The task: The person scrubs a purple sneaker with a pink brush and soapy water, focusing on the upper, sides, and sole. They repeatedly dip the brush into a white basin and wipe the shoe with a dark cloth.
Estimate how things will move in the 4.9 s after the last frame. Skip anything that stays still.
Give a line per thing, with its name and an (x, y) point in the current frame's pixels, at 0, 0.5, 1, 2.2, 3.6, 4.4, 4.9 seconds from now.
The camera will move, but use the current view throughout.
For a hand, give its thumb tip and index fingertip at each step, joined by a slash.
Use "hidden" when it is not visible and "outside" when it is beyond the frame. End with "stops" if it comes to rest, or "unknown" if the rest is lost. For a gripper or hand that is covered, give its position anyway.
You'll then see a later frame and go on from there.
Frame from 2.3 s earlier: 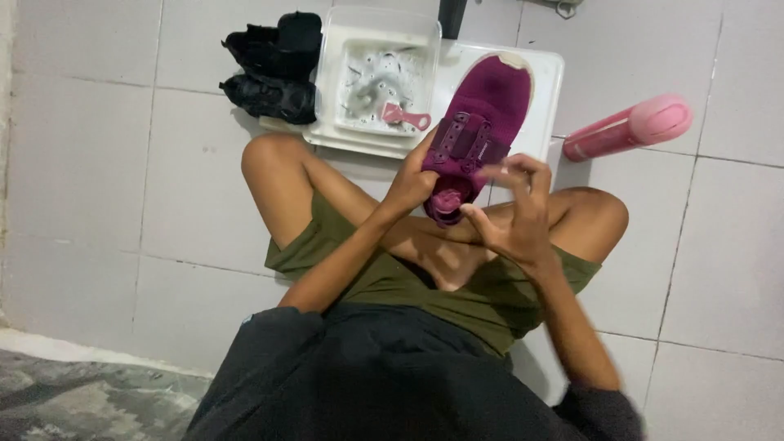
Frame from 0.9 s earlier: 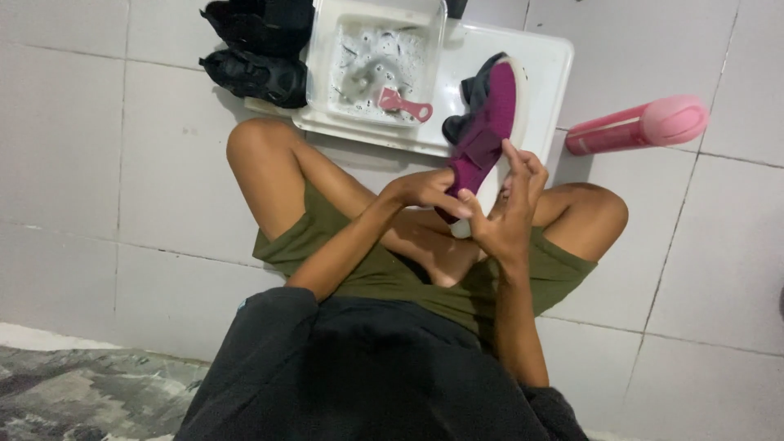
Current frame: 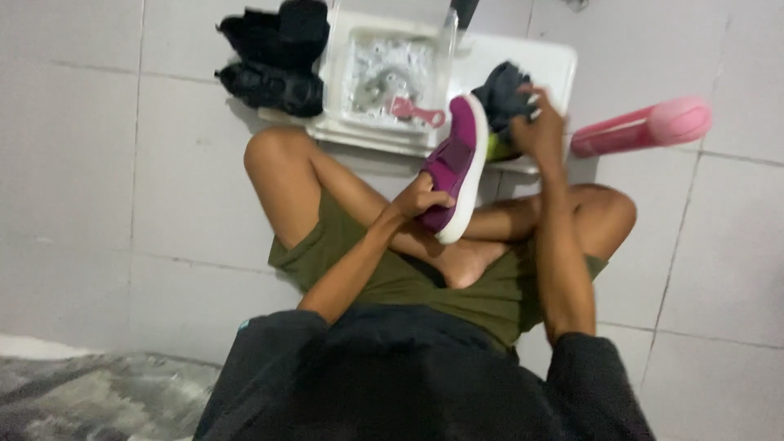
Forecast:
purple sneaker: (457, 168) (476, 167) (462, 166) (461, 168) (457, 178) stops
pink brush: (415, 113) (415, 113) (395, 63) (389, 66) (422, 110) (504, 179) (492, 177)
left hand: (457, 202)/(452, 193) (472, 207)/(459, 202) (496, 199)/(456, 212) (481, 184)/(453, 204) (464, 156)/(466, 151) (463, 164)/(459, 181) (456, 162)/(468, 161)
right hand: (519, 113)/(521, 91) (456, 78)/(443, 67) (409, 62)/(425, 67) (409, 69)/(394, 64) (435, 119)/(434, 102) (513, 187)/(516, 200) (516, 191)/(519, 202)

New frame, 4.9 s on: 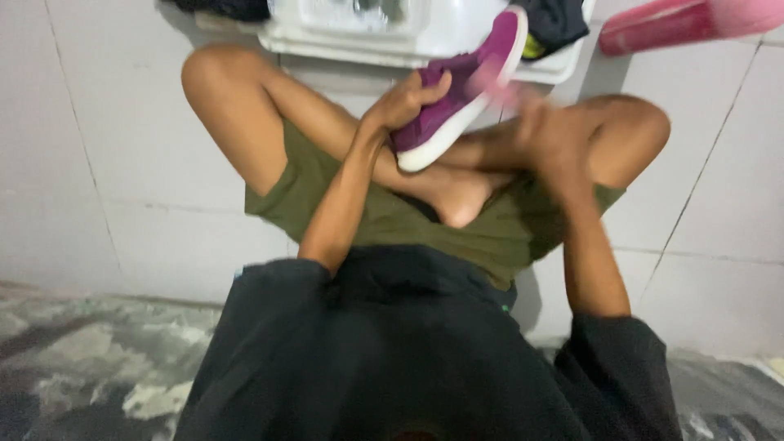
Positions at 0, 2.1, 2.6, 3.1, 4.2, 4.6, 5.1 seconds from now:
purple sneaker: (461, 93) (479, 92) (478, 91) (481, 88) (485, 86) (483, 84) (478, 80)
pink brush: (500, 92) outside outside hidden (497, 84) (454, 120) (523, 41)
left hand: (454, 78)/(469, 74) (475, 80)/(468, 95) (484, 76)/(464, 100) (469, 64)/(475, 92) (435, 58)/(454, 107) (428, 54)/(484, 105) (416, 53)/(431, 98)
right hand: (528, 109)/(531, 122) outside outside unknown

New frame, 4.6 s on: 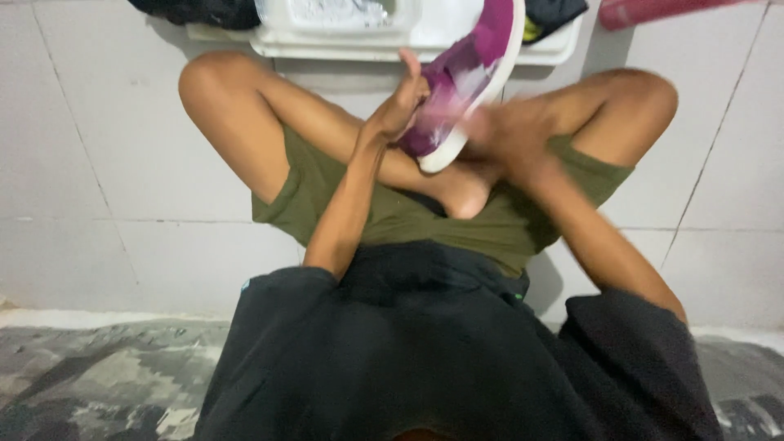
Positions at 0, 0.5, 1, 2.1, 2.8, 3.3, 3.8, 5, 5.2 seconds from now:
purple sneaker: (468, 78) (464, 74) (469, 77) (471, 74) (468, 62) (457, 32) (473, 35) (483, 36) (478, 39)
pink brush: (446, 115) (511, 28) (465, 128) outside outside outside (501, 45) (454, 84) (455, 86)
left hand: (409, 54)/(472, 99) (398, 53)/(418, 97) (393, 55)/(411, 91) (468, 97)/(449, 110) (435, 138)/(431, 91) (397, 98)/(413, 42) (434, 114)/(424, 58) (432, 119)/(416, 73) (434, 118)/(415, 74)
right hand: (474, 106)/(509, 104) (513, 57)/(549, 77) (460, 139)/(500, 121) outside unknown

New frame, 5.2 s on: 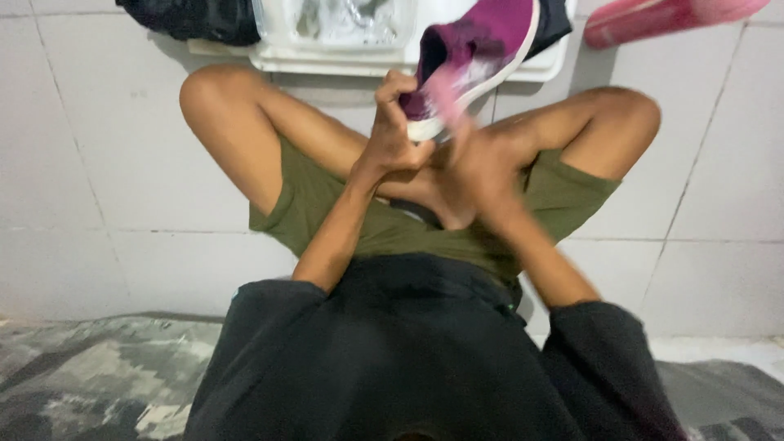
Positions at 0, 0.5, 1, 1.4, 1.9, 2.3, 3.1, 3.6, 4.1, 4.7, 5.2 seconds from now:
purple sneaker: (469, 59) (459, 57) (454, 56) (461, 55) (452, 55) (448, 58) (448, 59) (454, 44) (455, 46) (470, 26) (436, 51)
pink brush: (448, 103) (487, 62) (462, 75) (460, 78) (490, 48) (455, 82) (497, 37) (449, 78) (471, 70) outside outside
left hand: (428, 133)/(409, 92) (428, 134)/(407, 98) (427, 131)/(404, 94) (436, 131)/(410, 95) (426, 128)/(407, 90) (433, 131)/(413, 91) (431, 128)/(411, 85) (424, 130)/(405, 82) (414, 134)/(413, 78) (439, 113)/(451, 99) (448, 96)/(455, 69)
right hand: (465, 124)/(473, 129) (487, 108)/(496, 118) (479, 113)/(481, 121) (476, 107)/(486, 108) (486, 93)/(492, 95) (472, 100)/(480, 109) (491, 76)/(495, 89) (473, 109)/(483, 110) (481, 95)/(489, 114) outside outside

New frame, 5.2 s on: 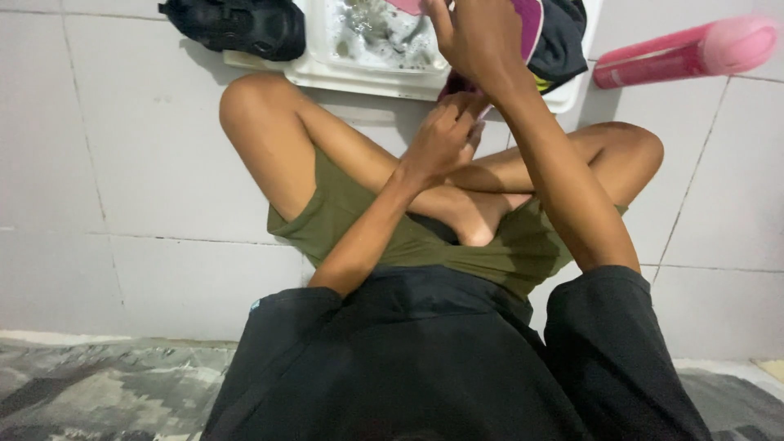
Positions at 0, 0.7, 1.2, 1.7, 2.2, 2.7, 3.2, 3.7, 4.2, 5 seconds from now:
purple sneaker: (472, 81) (496, 76) (478, 90) (479, 88) (499, 128) (476, 192) (472, 167) (463, 153) (469, 157) (473, 151)
pink brush: (410, 6) (526, 75) (503, 79) (508, 77) (537, 110) (501, 158) (493, 140) (486, 149) (470, 199) (481, 160)
left hand: (479, 123)/(489, 99) (468, 116)/(469, 107) (470, 159)/(447, 119) (462, 107)/(462, 97) (480, 171)/(492, 127) (470, 202)/(475, 178) (483, 176)/(475, 165) (463, 139)/(466, 138) (458, 127)/(471, 145) (452, 126)/(468, 139)
right hand: outside/(449, 4) (523, 91)/(532, 102) (495, 98)/(511, 95) (506, 94)/(510, 92) (535, 137)/(525, 138) (499, 180)/(527, 205) (500, 160)/(511, 185) (501, 168)/(493, 132) (483, 199)/(475, 191) (492, 183)/(485, 174)

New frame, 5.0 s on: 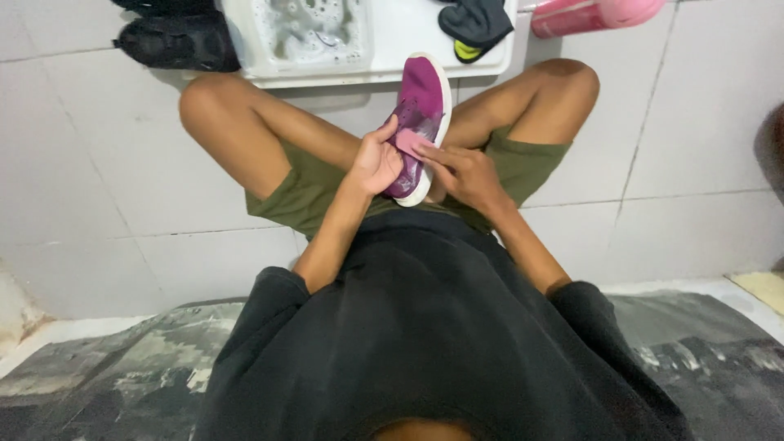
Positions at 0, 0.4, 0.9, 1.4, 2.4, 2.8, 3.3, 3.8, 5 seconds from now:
purple sneaker: (420, 127) (404, 123) (400, 107) (424, 108) (422, 122) (421, 137) (408, 123) (401, 114) (398, 122)
pink brush: (414, 145) (409, 147) (423, 162) (418, 170) (438, 135) (452, 100) (451, 88) (379, 22) (343, 29)
left hand: (397, 109)/(416, 116) (371, 105)/(400, 112) (362, 94)/(397, 101) (383, 91)/(418, 102) (387, 115)/(418, 125) (391, 107)/(425, 127) (415, 136)/(410, 117) (411, 132)/(403, 112) (383, 101)/(397, 88)
right hand: (427, 163)/(419, 156) (422, 161)/(415, 151) (432, 172)/(426, 163) (428, 172)/(426, 171) (453, 133)/(462, 149) (466, 99)/(461, 94) (463, 101)/(465, 84) (394, 42)/(383, 15) (352, 49)/(348, 5)

